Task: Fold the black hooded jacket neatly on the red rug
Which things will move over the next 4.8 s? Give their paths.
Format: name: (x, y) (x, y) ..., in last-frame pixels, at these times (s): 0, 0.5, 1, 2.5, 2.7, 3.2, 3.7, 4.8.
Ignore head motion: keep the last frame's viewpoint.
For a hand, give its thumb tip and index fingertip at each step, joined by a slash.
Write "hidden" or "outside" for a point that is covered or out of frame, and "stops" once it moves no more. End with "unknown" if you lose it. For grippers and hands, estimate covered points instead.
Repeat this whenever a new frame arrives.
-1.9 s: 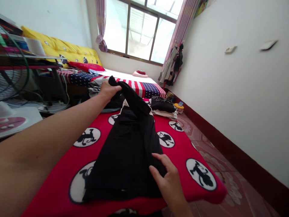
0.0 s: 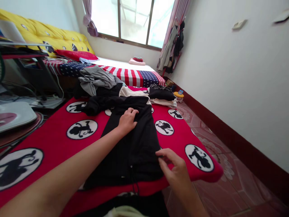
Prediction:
black hooded jacket: (131, 140) (131, 135) (129, 133) (130, 128) (129, 125) (129, 125) (130, 124) (129, 120)
left hand: (136, 123)/(138, 116) (126, 148)/(136, 150) (147, 143)/(150, 130) (147, 148)/(152, 139) (146, 147)/(151, 140) (146, 147)/(151, 139) (141, 140)/(147, 132) (60, 110)/(60, 112)
right hand: (160, 161)/(155, 156) (167, 160)/(162, 157) (162, 139)/(156, 135) (151, 134)/(149, 127) (150, 134)/(148, 128) (150, 135)/(149, 128) (150, 134)/(149, 128) (141, 105)/(139, 104)

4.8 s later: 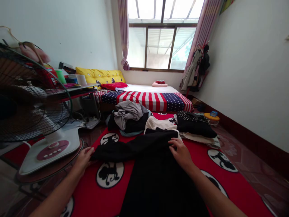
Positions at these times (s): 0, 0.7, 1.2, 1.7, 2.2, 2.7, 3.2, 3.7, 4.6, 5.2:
black hooded jacket: (157, 166) (156, 162) (157, 160) (158, 159) (162, 163) (162, 162) (159, 159) (158, 158) (157, 157) (164, 165)
left hand: (96, 147)/(96, 147) (107, 151)/(105, 146) (102, 126)/(101, 126) (128, 117)/(132, 119) (152, 142)/(153, 135) (149, 138)/(150, 136) (156, 160)/(159, 155) (150, 153)/(152, 145) (143, 148)/(144, 145) (154, 154)/(153, 142)
right hand: (172, 146)/(168, 143) (162, 129)/(161, 131) (147, 139)/(148, 133) (143, 137)/(141, 138) (182, 146)/(180, 144) (185, 143)/(186, 143) (147, 134)/(147, 133) (158, 132)/(158, 133) (152, 128)/(153, 128) (181, 150)/(183, 148)

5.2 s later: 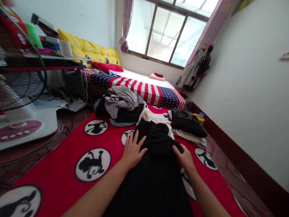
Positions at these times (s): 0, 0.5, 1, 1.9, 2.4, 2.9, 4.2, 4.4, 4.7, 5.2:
black hooded jacket: (154, 160) (156, 163) (157, 160) (156, 163) (158, 165) (150, 173) (148, 170) (152, 169) (154, 163) (153, 156)
left hand: (145, 148)/(146, 136) (142, 145)/(143, 132) (144, 151)/(149, 141) (138, 145)/(140, 134) (145, 150)/(147, 143) (122, 158)/(127, 153) (123, 203)/(125, 201) (137, 173)/(139, 157) (156, 137)/(156, 133) (151, 130)/(150, 120)

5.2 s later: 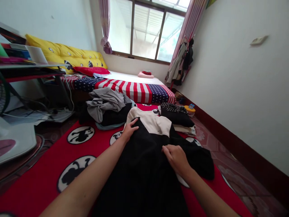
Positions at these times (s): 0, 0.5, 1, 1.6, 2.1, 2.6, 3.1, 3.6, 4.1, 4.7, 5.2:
black hooded jacket: (144, 154) (141, 153) (141, 150) (144, 156) (138, 172) (145, 163) (144, 157) (148, 159) (142, 167) (141, 165) (141, 160)
left hand: (140, 127)/(138, 118) (138, 120)/(135, 111) (138, 118)/(138, 110) (141, 153)/(139, 138) outside/(132, 186) (143, 166)/(144, 149) (142, 168)/(146, 155) (142, 168)/(146, 155) (123, 153)/(117, 139) (120, 146)/(117, 142) (119, 127)/(119, 128)
right hand: (162, 147)/(162, 151) (154, 132)/(154, 131) (151, 144)/(152, 138) (139, 128)/(140, 122) (147, 180)/(140, 166) (150, 183)/(146, 169) (148, 177)/(147, 181) (199, 161)/(204, 155) (185, 118)/(183, 116) outside/(169, 212) unknown

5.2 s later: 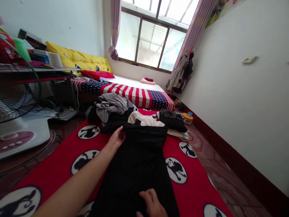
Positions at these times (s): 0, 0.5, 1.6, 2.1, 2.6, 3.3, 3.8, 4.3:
black hooded jacket: (139, 157) (137, 157) (137, 147) (135, 152) (134, 154) (137, 156) (136, 154) (137, 147)
left hand: (122, 127)/(122, 128) (96, 126)/(97, 124) (94, 136)/(94, 128) (82, 135)/(80, 131) unknown

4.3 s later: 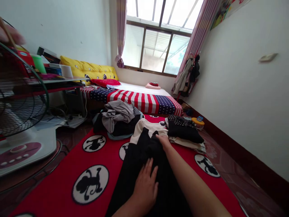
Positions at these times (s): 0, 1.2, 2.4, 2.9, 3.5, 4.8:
black hooded jacket: (145, 162) (146, 165) (149, 196) (147, 198) (147, 189) hidden
left hand: (153, 184)/(159, 167) (160, 182)/(157, 162) outside/(149, 189) outside/(143, 192) outside/(142, 204) unknown
right hand: (155, 132)/(157, 136) (141, 149)/(142, 149) (170, 203)/(166, 195) outside/(155, 206) (159, 214)/(151, 193) unknown

